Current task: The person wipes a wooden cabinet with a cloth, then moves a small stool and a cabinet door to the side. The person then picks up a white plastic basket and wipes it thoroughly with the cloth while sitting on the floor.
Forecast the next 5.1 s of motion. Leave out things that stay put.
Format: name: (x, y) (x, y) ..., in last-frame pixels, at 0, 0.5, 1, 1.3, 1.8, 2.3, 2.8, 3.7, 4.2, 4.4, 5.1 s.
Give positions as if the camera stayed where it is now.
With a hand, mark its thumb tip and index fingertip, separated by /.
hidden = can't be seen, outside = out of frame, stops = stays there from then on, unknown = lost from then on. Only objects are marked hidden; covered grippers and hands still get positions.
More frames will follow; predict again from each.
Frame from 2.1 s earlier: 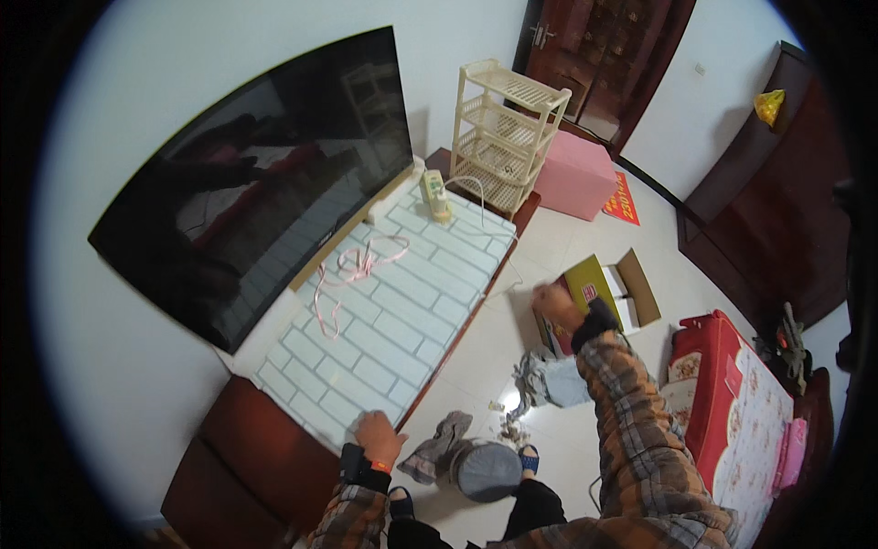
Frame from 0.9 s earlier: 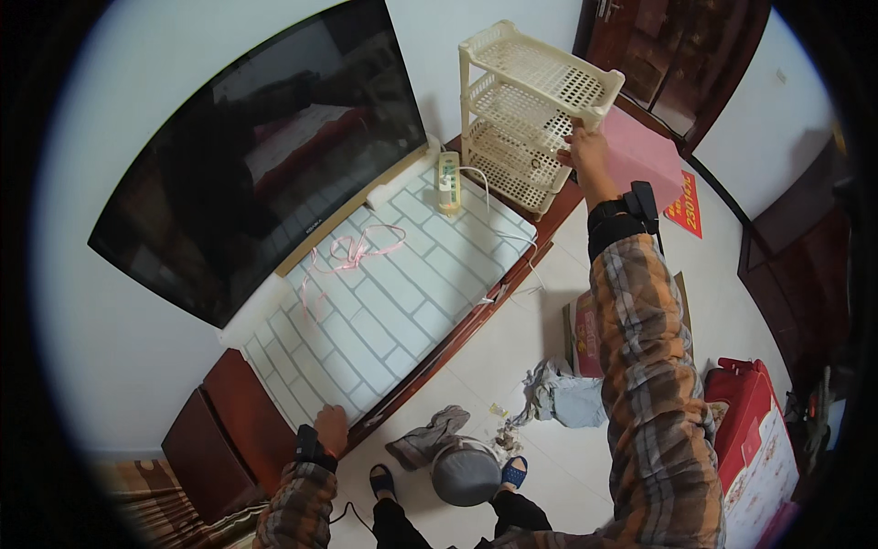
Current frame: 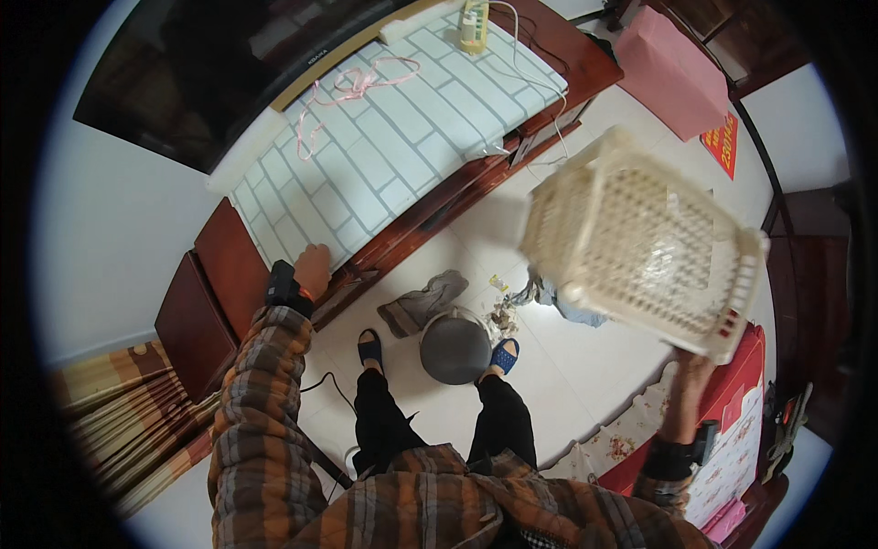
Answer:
cream plastic tiered basket rack: (642, 244) (516, 252) (506, 256) (494, 257) stops
small round stool with gray seat: (454, 349) (454, 349) (454, 349) (454, 347) (455, 374) (444, 439) (443, 417) hidden hidden hidden (425, 423)
gray cloth: (420, 303) (420, 303) (420, 303) (420, 303) (420, 303) (420, 303) (420, 303) (422, 304) (426, 302) (408, 319) (475, 324)
left hand: (326, 271)/(321, 259) (322, 275)/(316, 258) (325, 277)/(321, 265) (394, 337)/(389, 330) (439, 370)/(427, 358) (421, 437)/(421, 428) (420, 426)/(418, 423) (407, 397)/(406, 381) (398, 378)/(391, 367) (403, 376)/(396, 364) (392, 362)/(386, 348)
right hand: (710, 333)/(705, 312) (532, 310)/(530, 303) (515, 314)/(524, 310) (488, 340)/(499, 331) (471, 369)/(481, 359) (462, 439)/(463, 431) (460, 424)/(458, 425) (431, 313)/(426, 303) (430, 304)/(428, 293) (412, 310)/(410, 298) (472, 313)/(503, 282)

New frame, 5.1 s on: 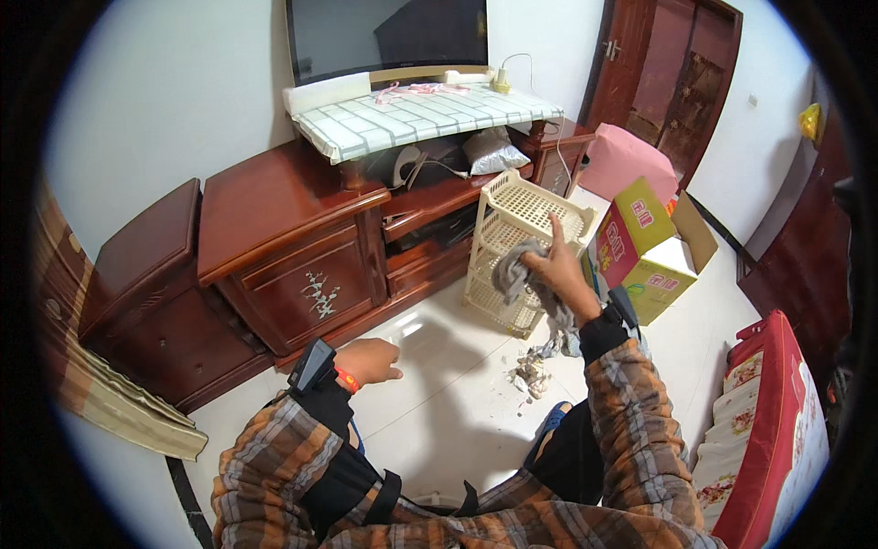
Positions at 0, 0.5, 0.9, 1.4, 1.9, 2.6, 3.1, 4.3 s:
cream plastic tiered basket rack: (521, 240) (522, 244) (486, 257) (453, 307) (454, 303) (466, 288) (451, 317) (464, 320)
gray cloth: (528, 279) (532, 272) (511, 281) (493, 345) (517, 360) (379, 303) (374, 270) (448, 288)
left hand: (397, 375)/(389, 360) (407, 365)/(398, 350) (400, 365)/(391, 351) (388, 374)/(376, 357) (430, 327)/(406, 309) (456, 342)/(422, 309) (433, 328)/(398, 299) (440, 335)/(410, 308)
right hand: (526, 255)/(553, 213) (543, 242)/(555, 238) (525, 251)/(533, 242) (507, 321)/(510, 306) (546, 328)/(518, 306) (381, 320)/(373, 300) (370, 260)/(372, 244) (490, 310)/(472, 297)

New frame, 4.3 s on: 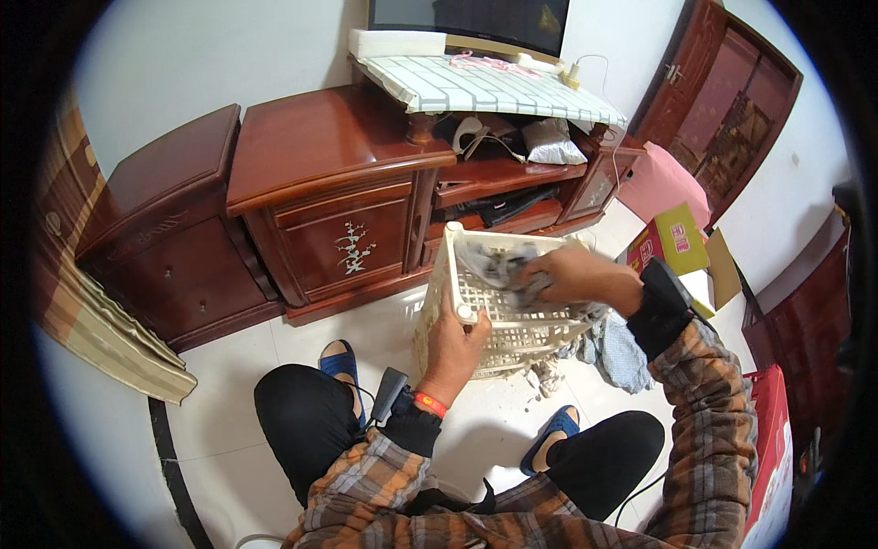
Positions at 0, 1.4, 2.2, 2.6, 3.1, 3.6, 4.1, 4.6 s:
gray cloth: (505, 269) (486, 256) (543, 242) (501, 250) (600, 219) (571, 251) (585, 266) (612, 248)
left hand: (489, 315)/(461, 281) (488, 312)/(456, 279) (481, 311)/(453, 273) (480, 312)/(454, 274) (476, 309)/(450, 274) (470, 309)/(444, 271) (470, 307)/(444, 272) (468, 300)/(444, 268)
right hand: (543, 300)/(525, 283) (471, 277)/(470, 252) (553, 247)/(542, 222) (519, 262)/(517, 237) (616, 200)/(621, 183) (570, 246)/(579, 228) (568, 259)/(565, 263) (615, 239)/(621, 218)

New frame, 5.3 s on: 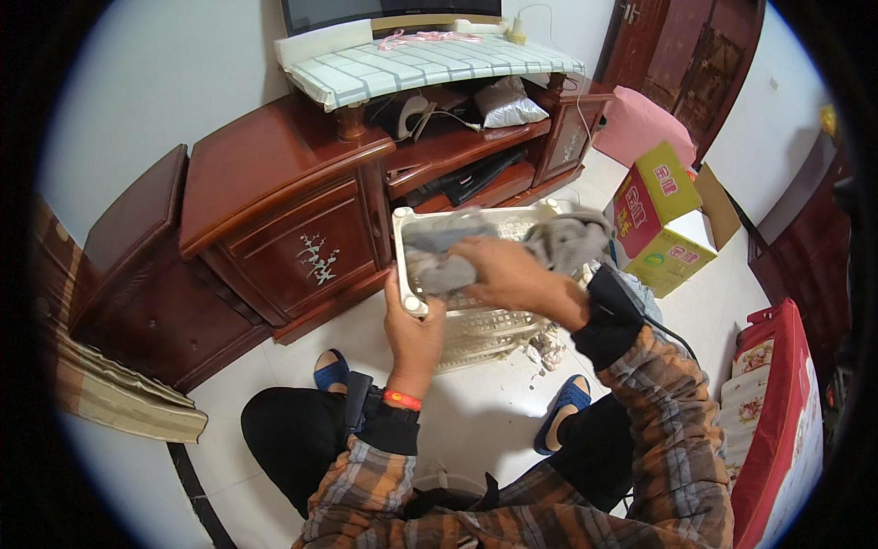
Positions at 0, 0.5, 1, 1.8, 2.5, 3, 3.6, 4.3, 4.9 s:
gray cloth: (460, 258) (441, 238) (520, 237) (438, 259) (459, 280) (398, 291) (429, 227) (457, 275) (571, 188)
left hand: (430, 296)/(399, 262) (433, 296)/(400, 265) (440, 294)/(408, 262) (453, 304)/(418, 265) (460, 310)/(411, 258) (445, 304)/(414, 273) (448, 299)/(419, 269) (456, 297)/(421, 258) (436, 293)/(412, 264)
right hand: (467, 290)/(452, 256) (445, 261)/(432, 235) (517, 242)/(510, 211) (435, 272)/(416, 243) (472, 294)/(442, 280) (411, 305)/(381, 267) (422, 207)/(427, 180) (471, 288)/(448, 259) (576, 162)/(567, 142)

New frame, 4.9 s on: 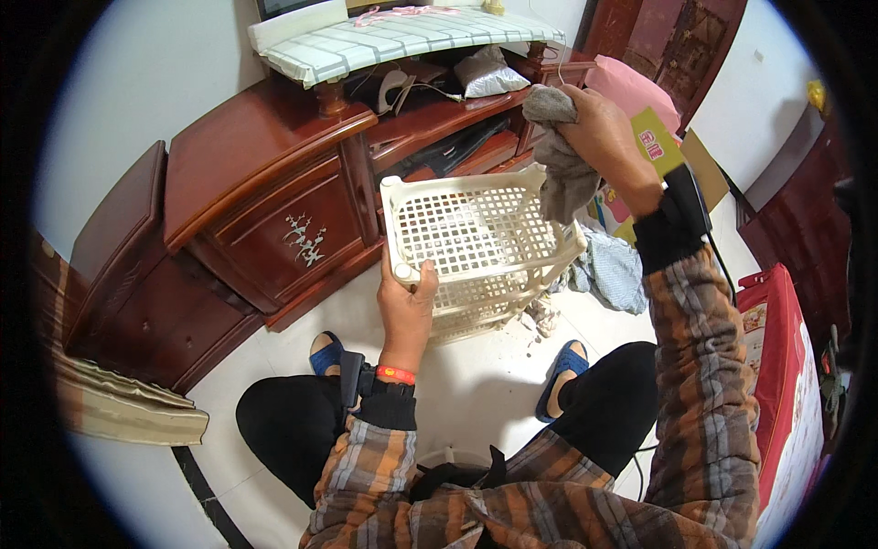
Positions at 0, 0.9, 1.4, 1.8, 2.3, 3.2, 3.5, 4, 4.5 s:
cream plastic tiered basket rack: (477, 247) (471, 246) (475, 243) (484, 243) (470, 251) (490, 267) (487, 270) (472, 282) (453, 277)
gray cloth: (558, 151) (476, 189) (447, 221) (456, 237) (445, 194) (485, 277) (549, 250) (449, 247) (493, 314)
left hand: (428, 262)/(401, 235) (443, 263)/(403, 232) (430, 275)/(385, 237) (424, 285)/(392, 245) (413, 275)/(392, 247) (414, 281)/(406, 249) (401, 256)/(406, 233) (355, 231)/(389, 228) (364, 230)/(394, 224)
right hand: (561, 124)/(552, 105) (483, 211)/(458, 188) (435, 258)/(407, 239) (467, 278)/(434, 281) (449, 221)/(423, 197) (504, 296)/(466, 288) (556, 252)/(525, 229) (436, 268)/(401, 230) (536, 358)/(477, 348)

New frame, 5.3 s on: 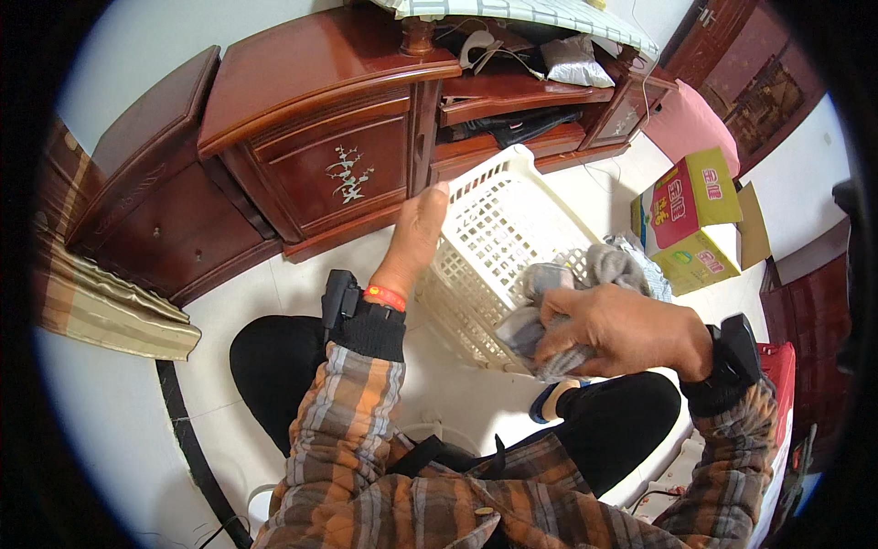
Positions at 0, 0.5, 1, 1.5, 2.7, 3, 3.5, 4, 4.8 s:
cream plastic tiered basket rack: (513, 261) (527, 277) (518, 264) (532, 264) (533, 266) (533, 252) (518, 302) (575, 287) (541, 301)
gray cloth: (556, 316) (527, 240) (553, 273) (608, 223) (611, 309) (592, 368) (585, 283) (533, 264) (643, 285)
left hand: (440, 180)/(453, 208) (436, 185)/(451, 206) (431, 184)/(460, 188) (429, 186)/(454, 186) (528, 339)/(514, 301) (444, 258)/(471, 237) (433, 217)/(478, 239) (483, 240)/(506, 240) (469, 228)/(496, 235)
right hand: (583, 374)/(544, 358) (501, 204)/(493, 178) (559, 329)/(521, 306) (598, 214)/(571, 176) (623, 262)/(603, 256) (597, 340)/(578, 309) (597, 250)/(590, 229) (548, 317)/(515, 285) (659, 296)/(641, 244)

